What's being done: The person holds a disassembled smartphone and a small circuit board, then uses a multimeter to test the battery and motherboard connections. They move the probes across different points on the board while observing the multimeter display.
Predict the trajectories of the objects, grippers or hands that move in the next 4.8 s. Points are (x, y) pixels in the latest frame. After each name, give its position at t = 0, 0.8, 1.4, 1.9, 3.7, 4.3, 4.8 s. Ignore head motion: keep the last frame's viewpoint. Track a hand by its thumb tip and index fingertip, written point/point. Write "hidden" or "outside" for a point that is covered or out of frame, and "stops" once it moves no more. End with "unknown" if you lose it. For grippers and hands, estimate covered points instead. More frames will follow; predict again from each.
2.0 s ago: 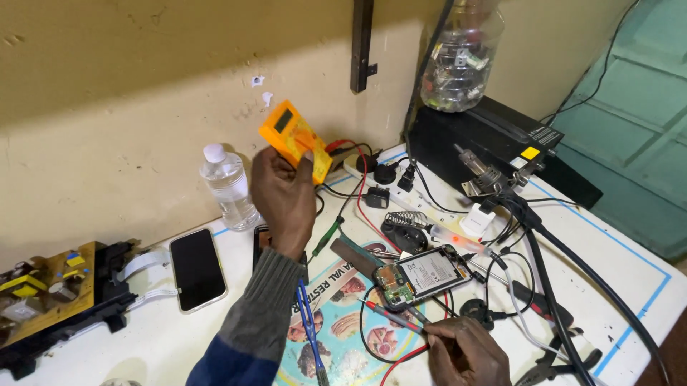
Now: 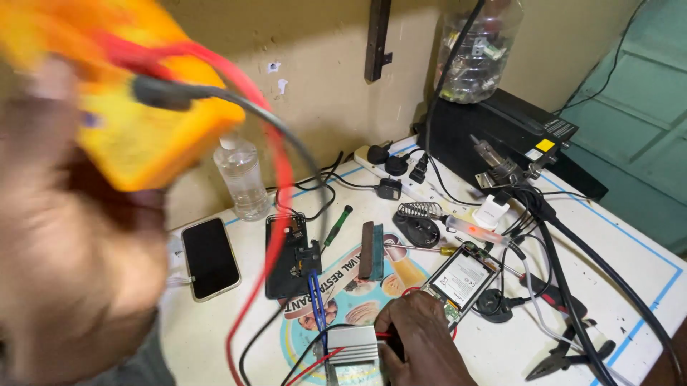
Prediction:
yellow digital multimeter: (123, 91) (367, 248) (362, 244) (357, 244) (357, 244) (357, 244) (363, 240)
test probe with red lead: hidden hidden hidden (513, 368) hidden (506, 336) (497, 339)
ribbed silver-white box: (352, 344) (346, 360) (377, 372) (377, 372) (377, 372) (377, 372) hidden
left hand: (77, 98)/(101, 58) (364, 245)/(353, 244) (358, 242)/(341, 250) outside/(526, 341) outside/(540, 360) (343, 225)/(349, 212) (358, 239)/(363, 228)
right hand: (396, 352)/(384, 335) (391, 361)/(385, 352) unknown

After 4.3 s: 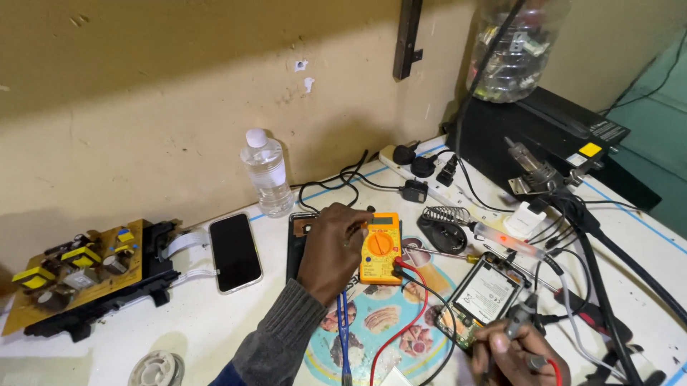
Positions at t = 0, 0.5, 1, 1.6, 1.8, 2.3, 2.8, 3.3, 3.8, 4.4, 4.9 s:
yellow digital multimeter: (380, 248) (384, 245) (394, 238) (381, 239) (384, 246) (392, 249) (387, 246) (385, 250) (386, 248) (382, 252) (370, 242)
test probe with red lead: (537, 362) (525, 363) (512, 365) (445, 289) (421, 279) (395, 281) (409, 267) (412, 283) (405, 276) (554, 365) outside
test probe with black lead: (515, 325) (503, 326) (494, 325) (440, 264) (417, 255) (379, 259) (398, 252) (393, 266) (393, 260) (516, 304) (498, 320)
left hand: (364, 230)/(371, 217) (379, 245)/(385, 233) (408, 252)/(383, 210) (348, 211)/(402, 217) (354, 215)/(395, 203) (368, 221)/(407, 212) (356, 222)/(389, 222) (354, 223)/(398, 224) (367, 223)/(388, 220) (373, 227)/(363, 212) (363, 220)/(345, 205)
right hand: (494, 334)/(476, 337) (477, 336)/(469, 340) (467, 342)/(461, 344) (442, 278)/(439, 251) (433, 293)/(415, 244) (411, 292)/(393, 266) (388, 268)/(394, 252) (409, 288)/(392, 243) (395, 272)/(400, 272) (501, 320)/(505, 289) (510, 349)/(508, 314)

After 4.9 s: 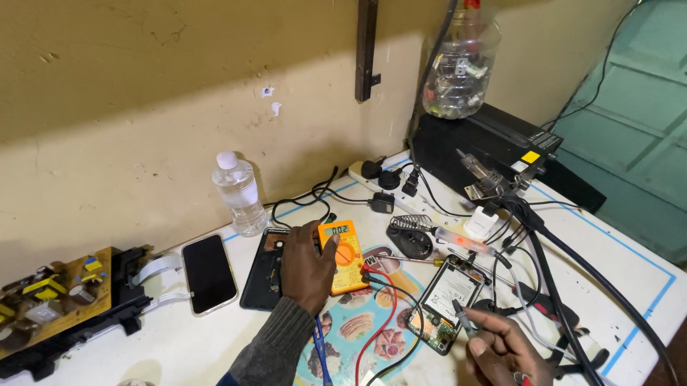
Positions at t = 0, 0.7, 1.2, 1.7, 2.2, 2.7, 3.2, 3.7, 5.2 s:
test probe with red lead: (520, 377) (514, 364) (511, 356) (504, 341) stops
test probe with black lead: (465, 320) (420, 325) (415, 312) (420, 322) (422, 323) (423, 326) (426, 335) stops
left hand: (335, 235)/(318, 223) (433, 316)/(437, 299) (434, 315)/(434, 315) (440, 325)/(438, 321) (441, 326)/(448, 319) (440, 329)/(446, 321) (441, 334)/(448, 324) (439, 335)/(448, 326) (440, 332)/(449, 319)
right hand: (477, 345)/(474, 313) (495, 383)/(487, 348) (477, 339)/(477, 328) (475, 329)/(472, 325) (471, 325)/(470, 323) (470, 323)/(469, 324) (468, 329)/(462, 328) (469, 327)/(467, 326) (470, 326)/(470, 326)

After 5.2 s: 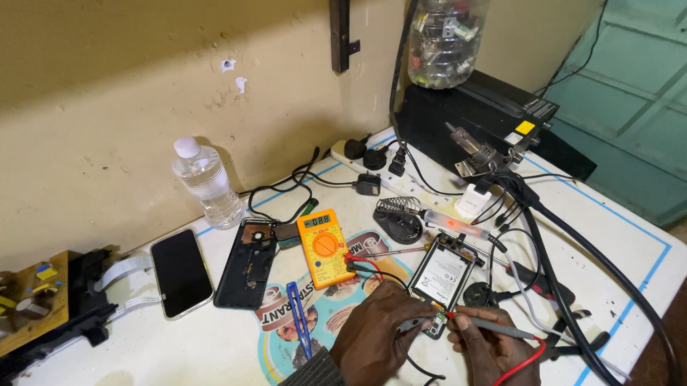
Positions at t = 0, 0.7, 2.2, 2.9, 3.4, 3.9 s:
test probe with red lead: (492, 326) (490, 325) (492, 320) (456, 315) stops
test probe with black lead: (414, 323) (414, 325) (407, 317) (407, 315) (407, 313) (403, 309)
left hand: (430, 324)/(439, 308) (428, 322)/(437, 310) (421, 317)/(426, 306) (422, 315)/(427, 308) (420, 316)/(427, 307) (423, 310)/(429, 303)
right hand: (462, 312)/(461, 311) (460, 312)/(453, 307) (464, 305)/(459, 303) (448, 306)/(448, 289) (454, 304)/(449, 290) (453, 306)/(450, 289)

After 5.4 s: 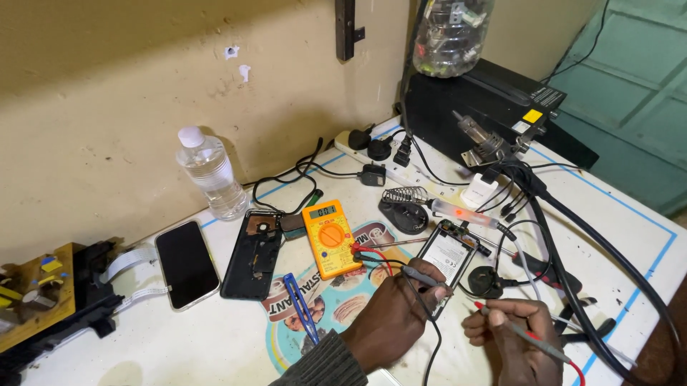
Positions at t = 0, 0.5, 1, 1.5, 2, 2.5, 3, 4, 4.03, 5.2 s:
test probe with red lead: (522, 333) (506, 319) (506, 318) (507, 319) (506, 319) (505, 318) (505, 318) (505, 318) (505, 318) (479, 315)
right hand: (494, 306)/(494, 300) (480, 304)/(475, 302) (481, 304)/(476, 302) (481, 305)/(476, 303) (480, 305)/(475, 303) (479, 305)/(474, 303) (479, 305)/(475, 303) (480, 306)/(474, 303) (480, 306)/(473, 303) (449, 307)/(457, 286)

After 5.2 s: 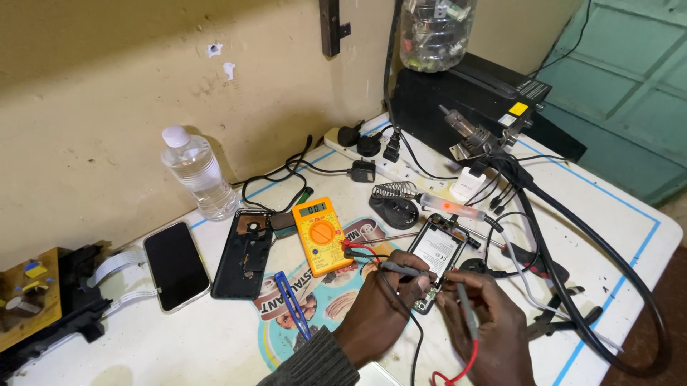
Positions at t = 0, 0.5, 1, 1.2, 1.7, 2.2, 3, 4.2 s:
test probe with red lead: (467, 307) (444, 295) (436, 291) (429, 289) (423, 296) (453, 307) (476, 283) (480, 288)
test probe with black lead: (404, 269) (396, 267) (393, 266) (396, 268) (393, 260) (396, 251) (422, 274) (441, 309)
left hand: (427, 273)/(427, 277) (419, 270)/(419, 273) (418, 271)/(417, 272) (420, 270)/(419, 275) (418, 270)/(419, 274) (417, 262)/(421, 269) (421, 278)/(417, 288) (424, 299)/(424, 303)
right hand: (438, 299)/(445, 279) (440, 285)/(433, 267) (436, 283)/(433, 263) (438, 281)/(432, 261) (436, 288)/(426, 276) (449, 294)/(442, 280) (448, 281)/(449, 275) (452, 280)/(452, 279)

